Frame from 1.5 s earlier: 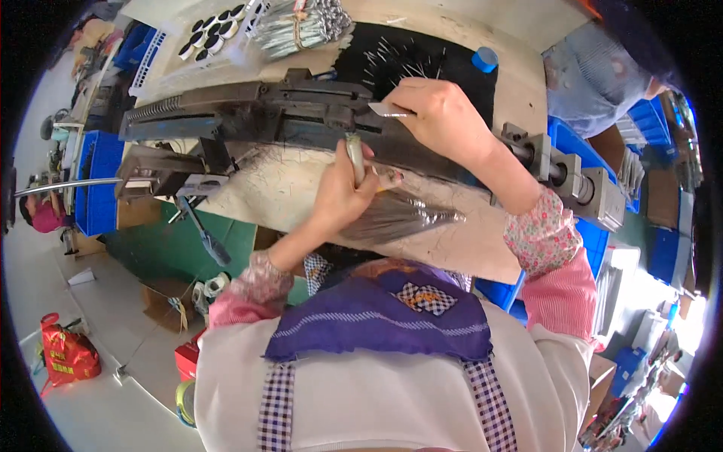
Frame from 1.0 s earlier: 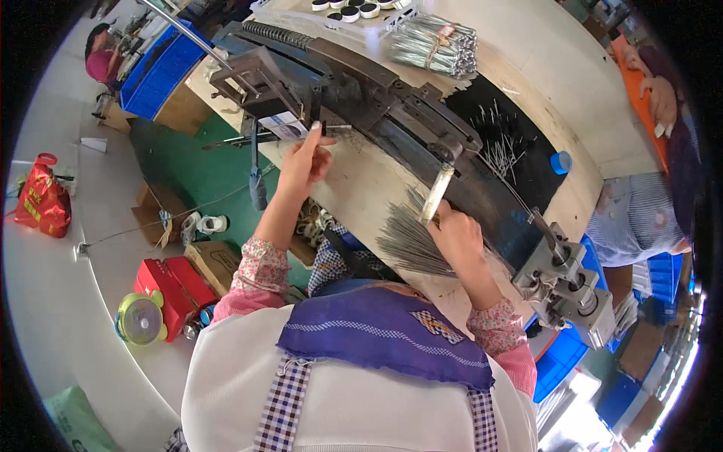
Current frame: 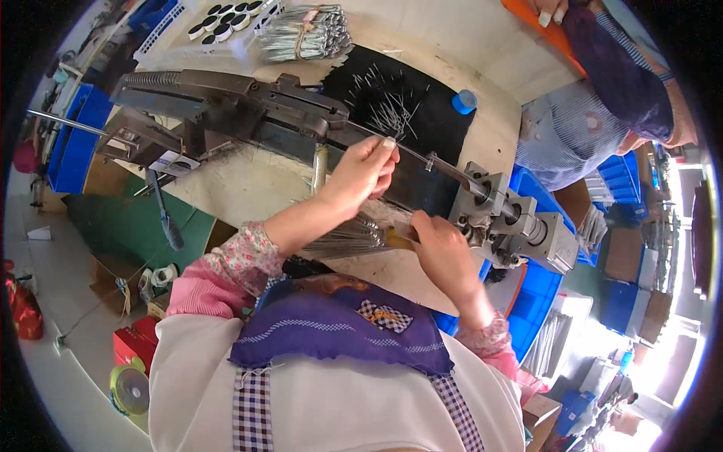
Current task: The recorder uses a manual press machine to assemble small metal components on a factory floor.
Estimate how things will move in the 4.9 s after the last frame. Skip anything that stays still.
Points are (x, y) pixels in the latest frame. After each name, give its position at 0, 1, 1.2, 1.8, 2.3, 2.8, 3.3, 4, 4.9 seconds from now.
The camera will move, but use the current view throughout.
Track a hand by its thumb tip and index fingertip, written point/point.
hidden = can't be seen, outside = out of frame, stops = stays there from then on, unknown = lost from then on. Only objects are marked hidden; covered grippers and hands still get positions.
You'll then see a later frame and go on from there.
flat grey metal plate: (404, 232) (397, 145) (394, 128) (378, 121) (379, 119) hidden hidden hidden (357, 122)
small yellow bristle holder: (398, 238) (378, 132) (373, 131) (374, 132) (377, 132) (370, 131) (372, 130) stops
left hand: (391, 138)/(394, 159) (345, 114)/(401, 131) (334, 111)/(394, 126) (327, 118)/(382, 123) (325, 119)/(380, 125) (325, 131)/(368, 136) (322, 125)/(369, 128) (324, 126)/(373, 131) (314, 122)/(370, 126)
right hand: (420, 231)/(419, 223) (419, 119)/(417, 101) (419, 151)/(406, 111) (398, 131)/(392, 123) (403, 128)/(400, 119) (373, 159)/(365, 146) (373, 142)/(369, 130) unknown

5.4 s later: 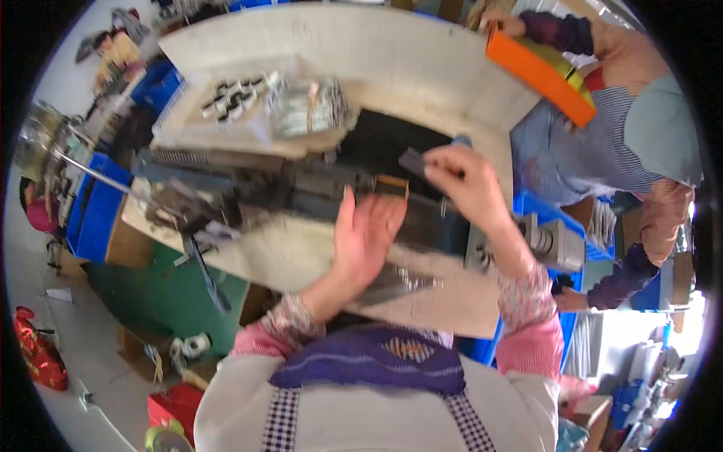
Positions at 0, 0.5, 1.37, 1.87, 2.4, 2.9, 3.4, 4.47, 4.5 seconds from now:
flat grey metal plate: (413, 162) (392, 186) (399, 179) (411, 236) (418, 278) (418, 245) (418, 198) (405, 142) (416, 143)
small yellow bristle holder: (391, 186) (392, 195) (390, 191) (389, 197) (411, 208) stops
thin looped wire stem: hidden hidden hidden hidden hidden hidden (319, 264) (429, 224) (428, 220)
left hand: (345, 189)/(387, 192) (350, 188)/(393, 187) (346, 189)/(388, 188) (367, 189)/(390, 192) (291, 284)/(269, 249) (235, 281)/(214, 259) (326, 247)/(334, 254) (420, 234)/(421, 240) (422, 233)/(422, 238)
right hand: (433, 171)/(431, 159) (410, 187)/(406, 180) (414, 192)/(411, 174) (418, 218)/(416, 201) (408, 281)/(416, 278) (479, 265)/(481, 260) (438, 215)/(439, 209) (407, 155)/(411, 151) (415, 167)/(419, 161)

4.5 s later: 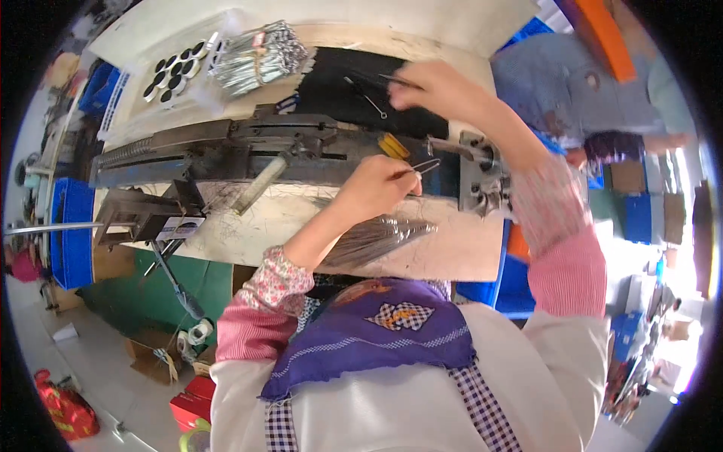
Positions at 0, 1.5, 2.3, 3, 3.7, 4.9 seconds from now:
flat grey metal plate: (398, 80) hidden (377, 132) (368, 136) hidden hidden
small yellow bristle holder: (393, 146) (393, 146) (393, 146) (393, 146) (393, 146) (406, 162)
white-wrapped machine lever: (260, 184) (260, 184) (260, 184) (342, 183) (342, 183) (344, 188)
thin looped wire stem: (421, 167) hidden hidden hidden hidden (389, 143)
left hand: (416, 182)/(416, 187) (363, 145)/(367, 138) (348, 211)/(353, 194) (346, 174)/(363, 170) (363, 187)/(355, 176) (221, 212)/(239, 215)
right hand: (400, 108)/(403, 101) (396, 144)/(391, 134) (371, 137)/(367, 131) (367, 142)/(365, 136) (526, 347)/(532, 361) (406, 157)/(419, 148)

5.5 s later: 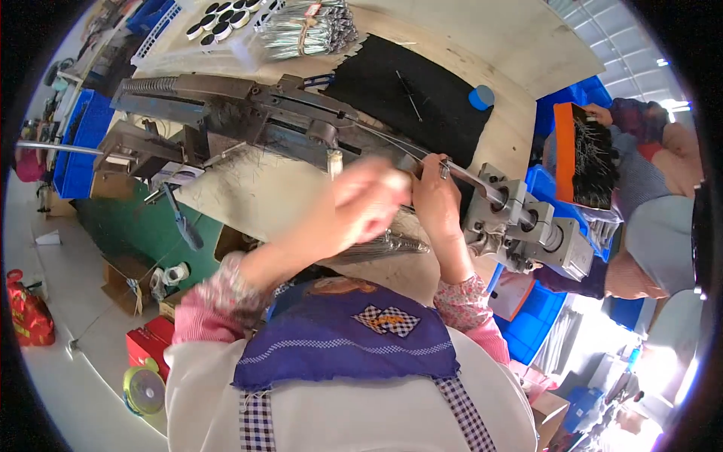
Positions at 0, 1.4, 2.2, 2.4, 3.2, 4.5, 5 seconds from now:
flat grey metal plate: hidden hidden (424, 102) (406, 100) hidden (387, 124) (389, 128)
small yellow bristle holder: hidden (399, 125) (396, 134) (385, 138) hidden (386, 135) (386, 140)
left hand: (382, 173)/(385, 193) (387, 138)/(395, 152) (375, 131)/(394, 157) (364, 123)/(408, 133) (341, 116)/(392, 127) (327, 121)/(399, 127) (334, 124)/(401, 133)
right hand: (414, 178)/(424, 167) (414, 120)/(412, 110) (406, 128)/(394, 127) (401, 132)/(393, 131) (392, 164)/(390, 142) (411, 138)/(401, 123) (420, 143)/(407, 130)

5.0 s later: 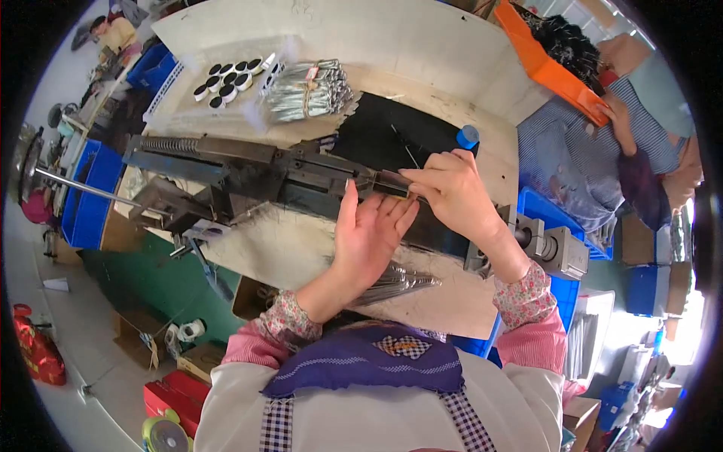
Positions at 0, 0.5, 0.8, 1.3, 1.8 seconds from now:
flat grey metal plate: (393, 177) (398, 177) (400, 175) (394, 174) (401, 161)
left hand: (348, 179)/(403, 181) (338, 178)/(393, 178) (343, 180)/(397, 180) (336, 180)/(385, 176) (341, 181)/(388, 176)

